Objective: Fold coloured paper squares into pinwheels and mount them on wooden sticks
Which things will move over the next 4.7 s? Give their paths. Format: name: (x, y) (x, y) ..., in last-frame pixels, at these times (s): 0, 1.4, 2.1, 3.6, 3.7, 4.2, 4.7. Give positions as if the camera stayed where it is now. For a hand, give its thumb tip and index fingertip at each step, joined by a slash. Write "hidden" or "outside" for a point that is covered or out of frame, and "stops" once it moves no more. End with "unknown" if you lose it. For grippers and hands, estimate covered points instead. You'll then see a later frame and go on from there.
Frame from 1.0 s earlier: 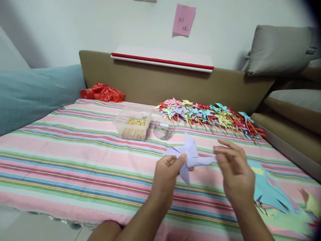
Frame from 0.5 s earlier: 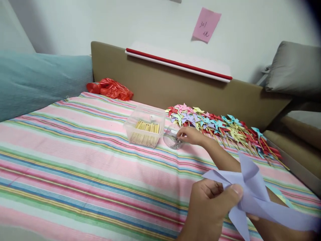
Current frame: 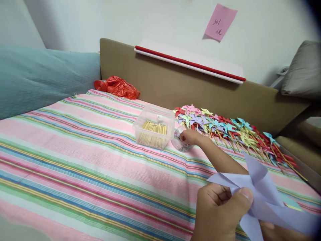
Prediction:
lilac paper pinwheel: (258, 196) (245, 184) (227, 170) (255, 193) (256, 194) (259, 194) (261, 195)
left hand: (254, 189)/(250, 207) (241, 174)/(238, 187) (232, 172)/(222, 179) (261, 198)/(249, 209) (261, 198)/(249, 209) (261, 202)/(255, 212) (262, 204)/(261, 212)
right hand: (181, 143)/(181, 141) (236, 187)/(238, 190) (238, 214)/(229, 192) (262, 204)/(257, 203) (262, 204)/(258, 203) (262, 207)/(261, 207) (265, 208)/(263, 208)

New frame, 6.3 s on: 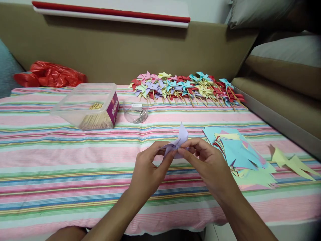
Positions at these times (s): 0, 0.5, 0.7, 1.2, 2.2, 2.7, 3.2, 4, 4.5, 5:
lilac paper pinwheel: (177, 143) (180, 144) (180, 144) (180, 147) (179, 151) (178, 158) (181, 166) (168, 134) (181, 125) (184, 124)
left hand: (175, 151)/(178, 149) (173, 153)/(178, 150) (173, 154)/(178, 150) (170, 155)/(175, 148) (169, 156)/(176, 151) (162, 156)/(178, 154) (170, 167)/(179, 164) (98, 100)/(95, 106) unknown
right hand: (181, 150)/(182, 149) (180, 149)/(179, 148) (180, 149)/(178, 147) (178, 148)/(177, 147) (179, 148)/(179, 147) (187, 155)/(181, 155) (195, 169)/(180, 159) (171, 133)/(174, 142) (185, 124)/(182, 130) (186, 125)/(183, 127)

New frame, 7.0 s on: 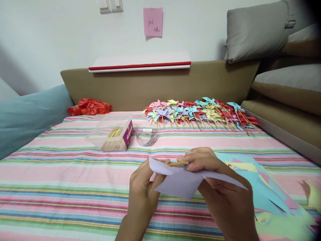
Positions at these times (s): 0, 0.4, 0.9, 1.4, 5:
lilac paper pinwheel: (185, 179) (188, 183) (191, 184) (196, 146) (191, 98)
wooden stick: (174, 165) (173, 167) (174, 170) (180, 158) hidden
left hand: (165, 168)/(171, 163) (154, 170)/(164, 165) (157, 175)/(167, 167) (174, 167)/(179, 160) unknown
right hand: (187, 172)/(188, 172) (188, 173)/(187, 176) (188, 175)/(191, 177) (195, 147)/(195, 149) (196, 101)/(199, 101)

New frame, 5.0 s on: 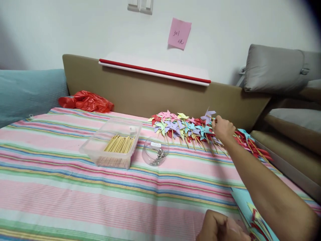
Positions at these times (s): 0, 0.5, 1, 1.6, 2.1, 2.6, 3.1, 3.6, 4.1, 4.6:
lilac paper pinwheel: (208, 116) (200, 134) (198, 152) (199, 143) (201, 147) (206, 147) (202, 145) (200, 144) (198, 143) (207, 144)
right hand: (214, 121)/(217, 121) (205, 147)/(203, 143) (216, 169)/(209, 166) (206, 161)/(207, 155) (208, 165)/(208, 159) (210, 165)/(211, 159) (200, 158)/(202, 153) (190, 142)/(193, 139) (199, 134)/(206, 135) outside/(275, 223)

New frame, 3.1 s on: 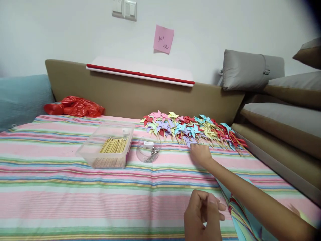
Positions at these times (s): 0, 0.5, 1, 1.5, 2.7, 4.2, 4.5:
light blue slit paper square: (259, 214) (259, 214) (259, 214) (259, 214) (269, 211) outside outside
right hand: (188, 152)/(191, 148) (179, 138)/(182, 136) (187, 131)/(193, 131) (250, 223)/(246, 196) (251, 205)/(246, 204) (304, 209)/(288, 206) outside

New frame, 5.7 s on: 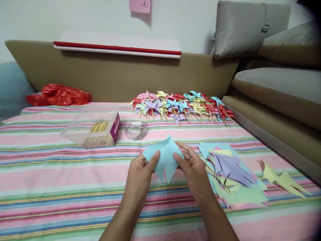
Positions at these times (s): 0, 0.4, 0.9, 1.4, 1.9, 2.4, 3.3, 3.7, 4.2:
light blue slit paper square: (165, 157) (153, 155) (164, 148) (170, 149) (169, 151) (169, 151) (181, 159) (185, 161) (182, 157)
left hand: (163, 150)/(165, 153) (149, 150)/(152, 151) (163, 154)/(164, 148) (172, 157)/(169, 151) (171, 158)/(170, 158) (173, 159)/(169, 162) (175, 165)/(173, 154) (183, 172)/(183, 162) (181, 164)/(178, 163)
right hand: (175, 154)/(175, 143) (165, 170)/(159, 163) (173, 160)/(169, 162) (175, 158)/(176, 162) (174, 160)/(176, 164) (174, 160)/(175, 164) (182, 158)/(179, 158) (182, 158)/(180, 159) (181, 156)/(179, 156)

